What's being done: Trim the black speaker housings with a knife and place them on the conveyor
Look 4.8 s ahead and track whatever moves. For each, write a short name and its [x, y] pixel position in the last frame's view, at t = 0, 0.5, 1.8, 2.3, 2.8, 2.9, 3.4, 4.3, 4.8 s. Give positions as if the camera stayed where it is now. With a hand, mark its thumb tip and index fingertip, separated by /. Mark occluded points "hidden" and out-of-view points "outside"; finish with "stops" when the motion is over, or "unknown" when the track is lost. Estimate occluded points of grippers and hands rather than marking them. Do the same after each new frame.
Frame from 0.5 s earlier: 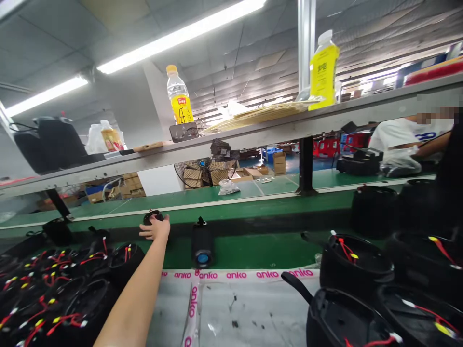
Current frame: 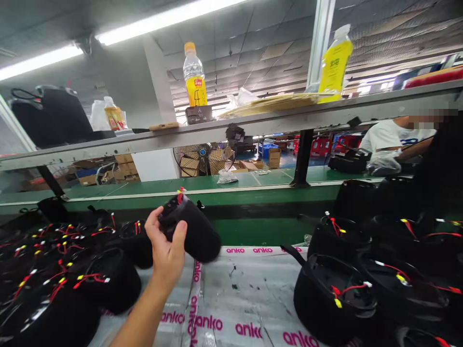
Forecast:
black speaker housing: [190, 229] outside outside outside outside outside outside outside outside
left hand: [179, 218]/[163, 205] outside outside outside outside outside outside outside outside

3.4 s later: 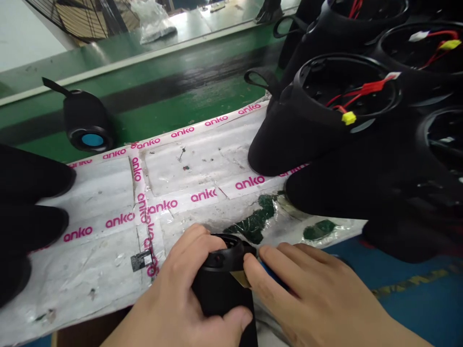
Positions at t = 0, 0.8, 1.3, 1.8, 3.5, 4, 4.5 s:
black speaker housing: [225, 289] [234, 296] [240, 301] [226, 300] [219, 303] [246, 305] [218, 295]
blue-handled knife: [263, 274] [263, 272] [264, 277] [266, 284] [274, 299] [292, 298] [286, 275]
left hand: [227, 298]/[230, 262] [241, 288]/[243, 261] [246, 304]/[245, 283] [238, 295]/[227, 282] [222, 329]/[223, 249] [275, 325]/[228, 234] [228, 287]/[207, 225]
right hand: [269, 275]/[245, 265] [290, 282]/[270, 280] unknown

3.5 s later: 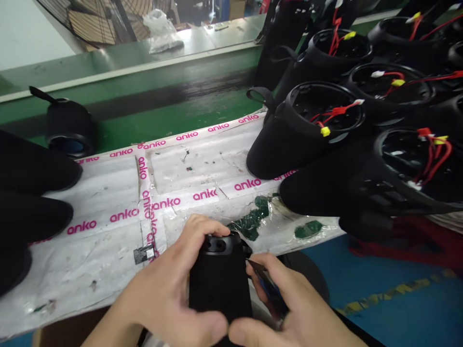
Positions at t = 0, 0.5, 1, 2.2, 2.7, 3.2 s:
black speaker housing: [219, 289] [244, 289] [220, 278] [232, 250] stops
blue-handled knife: [268, 287] [284, 284] [279, 266] hidden hidden hidden
left hand: [222, 310]/[225, 238] [269, 303]/[230, 224] [228, 274]/[212, 217] [241, 270]/[247, 215] [253, 270]/[244, 219] [240, 264]/[243, 220]
right hand: [251, 301]/[233, 271] [272, 298]/[248, 263] [258, 257]/[253, 239] unknown

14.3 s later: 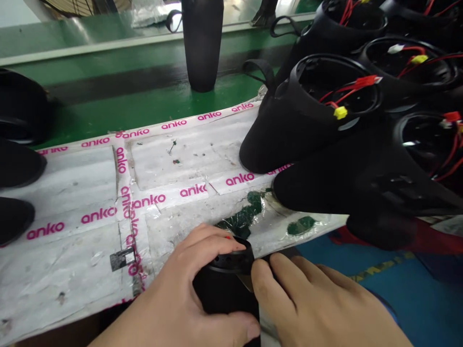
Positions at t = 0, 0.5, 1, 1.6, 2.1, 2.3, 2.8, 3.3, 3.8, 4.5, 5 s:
black speaker housing: [226, 291] [229, 298] [242, 294] [242, 291] [255, 302] [242, 308] [213, 307] [217, 302] [220, 291] [218, 280] [219, 280]
blue-handled knife: hidden hidden [268, 285] [269, 273] [273, 277] [275, 278] [279, 282] [263, 282] [262, 279] [257, 273] [260, 271]
left hand: [246, 321]/[247, 247] [256, 305]/[255, 256] [267, 314]/[263, 261] [252, 297]/[265, 261] [278, 305]/[277, 283] [263, 298]/[263, 268] [230, 323]/[238, 240] outside/[249, 252] [247, 343]/[251, 253] [247, 332]/[247, 244] [235, 319]/[245, 241]

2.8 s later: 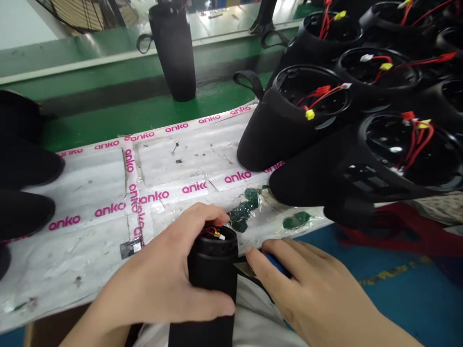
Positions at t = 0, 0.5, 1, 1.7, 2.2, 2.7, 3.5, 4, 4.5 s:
black speaker housing: [210, 284] [212, 277] [215, 268] [213, 258] [215, 261] [212, 261] [216, 270] [221, 270] [212, 275]
blue-handled knife: [269, 265] [255, 266] [253, 262] [250, 258] [254, 257] [244, 264] [252, 261] [253, 247] [255, 250]
left hand: [226, 300]/[232, 228] [238, 317]/[240, 236] [238, 312]/[241, 236] [237, 301]/[238, 229] [229, 295]/[238, 227] [236, 292]/[241, 228] [229, 281]/[249, 232] [231, 273]/[247, 230] [223, 295]/[232, 219]
right hand: [276, 267]/[246, 256] [264, 266]/[235, 254] [263, 258]/[239, 252] [254, 252]/[234, 247] [275, 278]/[243, 256] [265, 275]/[237, 255] [251, 263]/[240, 254] [273, 277]/[253, 267] unknown

